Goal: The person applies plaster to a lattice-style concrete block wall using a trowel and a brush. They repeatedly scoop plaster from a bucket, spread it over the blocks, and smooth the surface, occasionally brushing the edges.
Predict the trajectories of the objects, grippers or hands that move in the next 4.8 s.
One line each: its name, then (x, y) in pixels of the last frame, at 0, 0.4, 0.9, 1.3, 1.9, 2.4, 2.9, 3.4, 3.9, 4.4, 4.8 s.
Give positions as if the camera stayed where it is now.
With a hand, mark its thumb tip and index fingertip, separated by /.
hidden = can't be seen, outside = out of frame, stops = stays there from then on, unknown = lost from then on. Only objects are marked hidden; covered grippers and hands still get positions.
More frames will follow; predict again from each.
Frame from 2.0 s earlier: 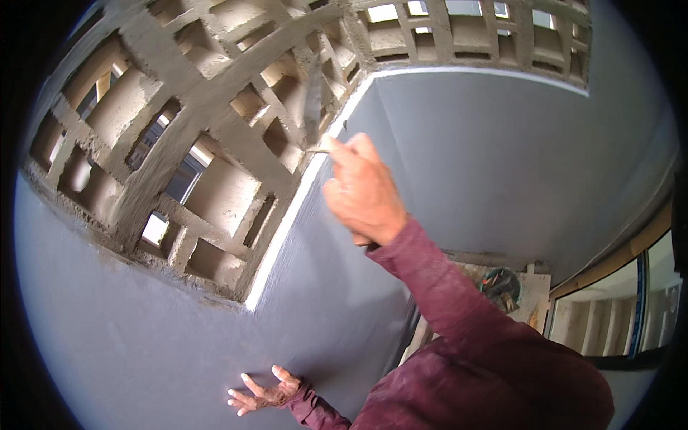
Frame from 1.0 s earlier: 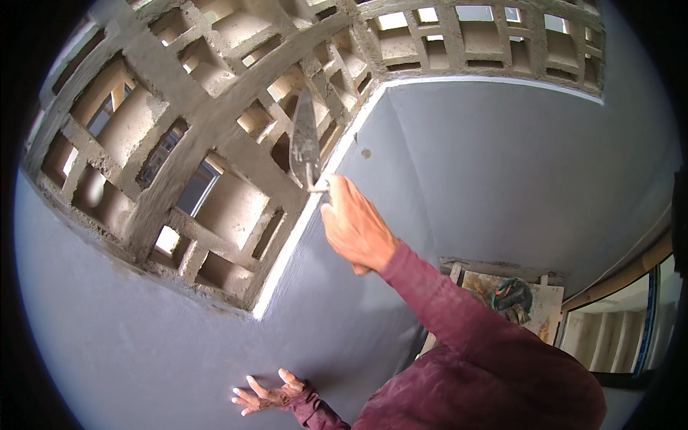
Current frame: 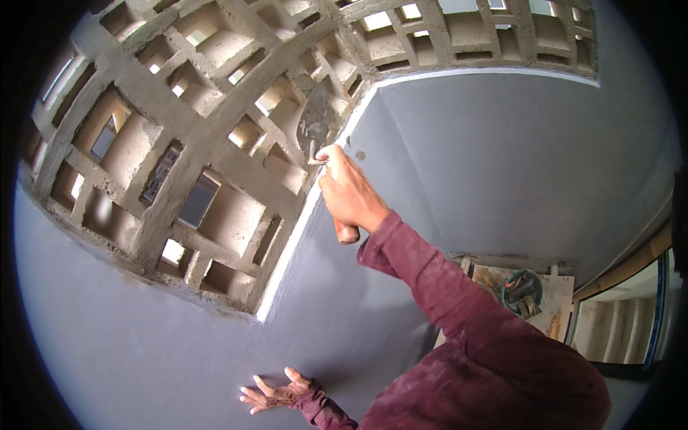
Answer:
pointed metal trowel with wooden handle: (313, 129) (303, 124) (301, 126) (302, 120) (400, 161) (499, 216) (495, 300) (479, 310) (478, 317) (474, 320) (478, 325)
right hand: (327, 179)/(324, 159) (322, 175)/(318, 157) (329, 177)/(323, 159) (328, 170)/(324, 154) (427, 217)/(424, 196) (512, 256)/(516, 247) (518, 299)/(513, 295) (498, 305)/(493, 302) (497, 313)/(492, 310) (494, 316)/(491, 315) (498, 325)/(495, 321)

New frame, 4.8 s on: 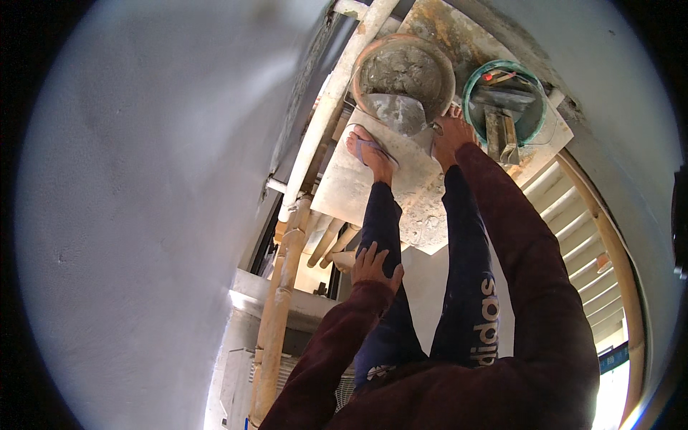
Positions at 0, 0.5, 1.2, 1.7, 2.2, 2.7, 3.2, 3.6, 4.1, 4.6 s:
pointed metal trowel with wooden handle: (400, 113) (438, 91) hidden hidden hidden hidden hidden hidden hidden hidden
left hand: (400, 270)/(385, 251) (378, 222)/(360, 200) outside (127, 427)/outside outside outside unknown
right hand: (438, 132)/(436, 119) (479, 140)/(494, 126) unknown

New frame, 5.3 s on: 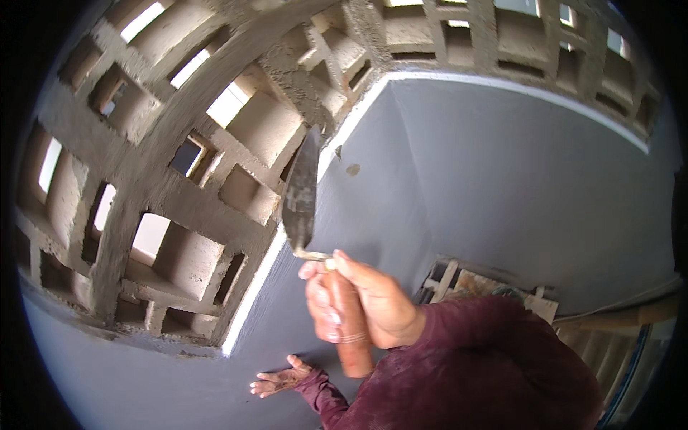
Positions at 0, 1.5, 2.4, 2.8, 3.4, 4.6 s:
pointed metal trowel with wooden handle: (301, 199) (275, 137) (215, 125) (259, 126) (271, 115) (389, 47)
right hand: (343, 245)/(310, 275) (273, 196)/(242, 220) (244, 199)/(222, 225) (259, 195)/(248, 217) (290, 180)/(273, 201) (461, 49)/(451, 32)

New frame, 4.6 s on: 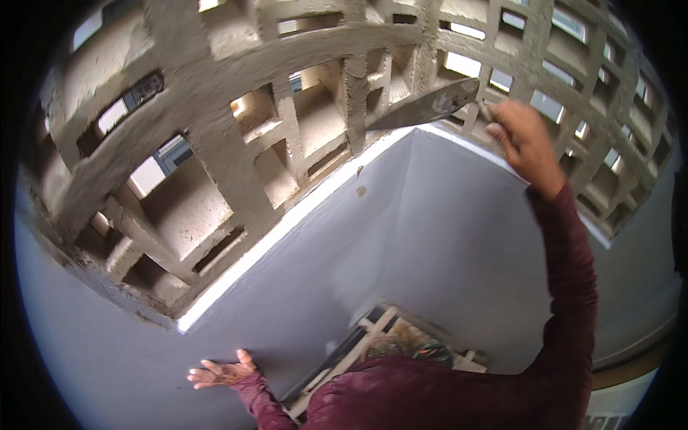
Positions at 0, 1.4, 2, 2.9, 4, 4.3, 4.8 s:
pointed metal trowel with wooden handle: (435, 104) (393, 102) (396, 107) (400, 20) (399, 31) (410, 23) (408, 4)
right hand: (489, 128)/(488, 113) (443, 85)/(436, 72) (444, 84)/(438, 71) (453, 5)/outside (449, 10)/(442, 4) (463, 6)/outside outside

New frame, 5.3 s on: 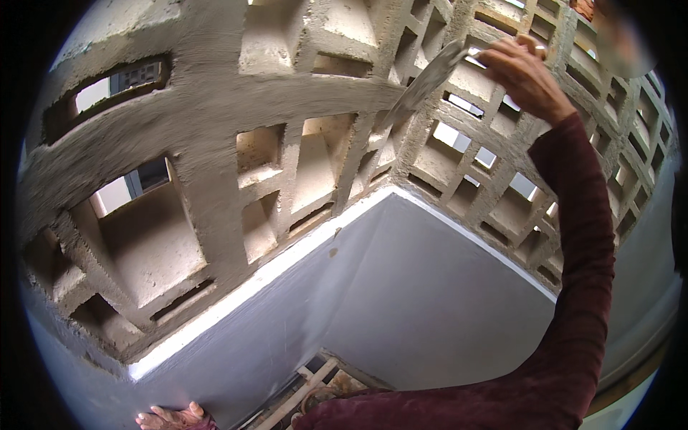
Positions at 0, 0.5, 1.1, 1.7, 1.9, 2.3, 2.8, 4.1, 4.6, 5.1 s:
pointed metal trowel with wooden handle: (430, 77) (403, 113) (375, 159) (240, 189) (350, 155) (221, 209) (192, 233) (380, 407) (375, 422) (349, 411)
right hand: (486, 71)/(483, 64) (462, 94)/(459, 87) (393, 219)/(373, 235) (281, 263)/(286, 260) (348, 215)/(351, 216) (276, 287)/(277, 283) (245, 317)/(247, 317) (381, 426)/(384, 425) outside (367, 428)/(366, 420)

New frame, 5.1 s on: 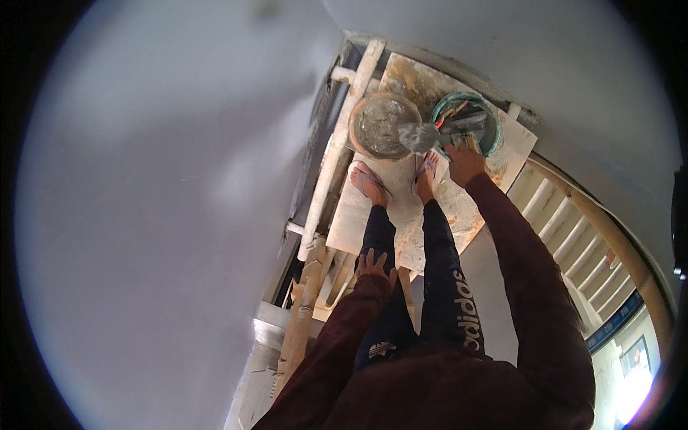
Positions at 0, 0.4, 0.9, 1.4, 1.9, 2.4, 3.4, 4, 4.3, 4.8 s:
pointed metal trowel with wooden handle: (419, 137) (383, 143) (381, 147) (387, 157) (528, 150) hidden hidden hidden hidden hidden
left hand: (396, 272)/(384, 253) (397, 271)/(385, 259) (398, 271)/(386, 261) (394, 274)/(382, 263) (354, 261)/(317, 245) (125, 380)/(119, 402) (118, 375)/(114, 400) (126, 385)/(115, 398) (130, 389)/(115, 394) (129, 390)/(111, 387)
right hand: (452, 166)/(448, 150) (413, 151)/(407, 142) (411, 158)/(401, 147) (414, 175)/(412, 164) (556, 223)/(570, 210) unknown

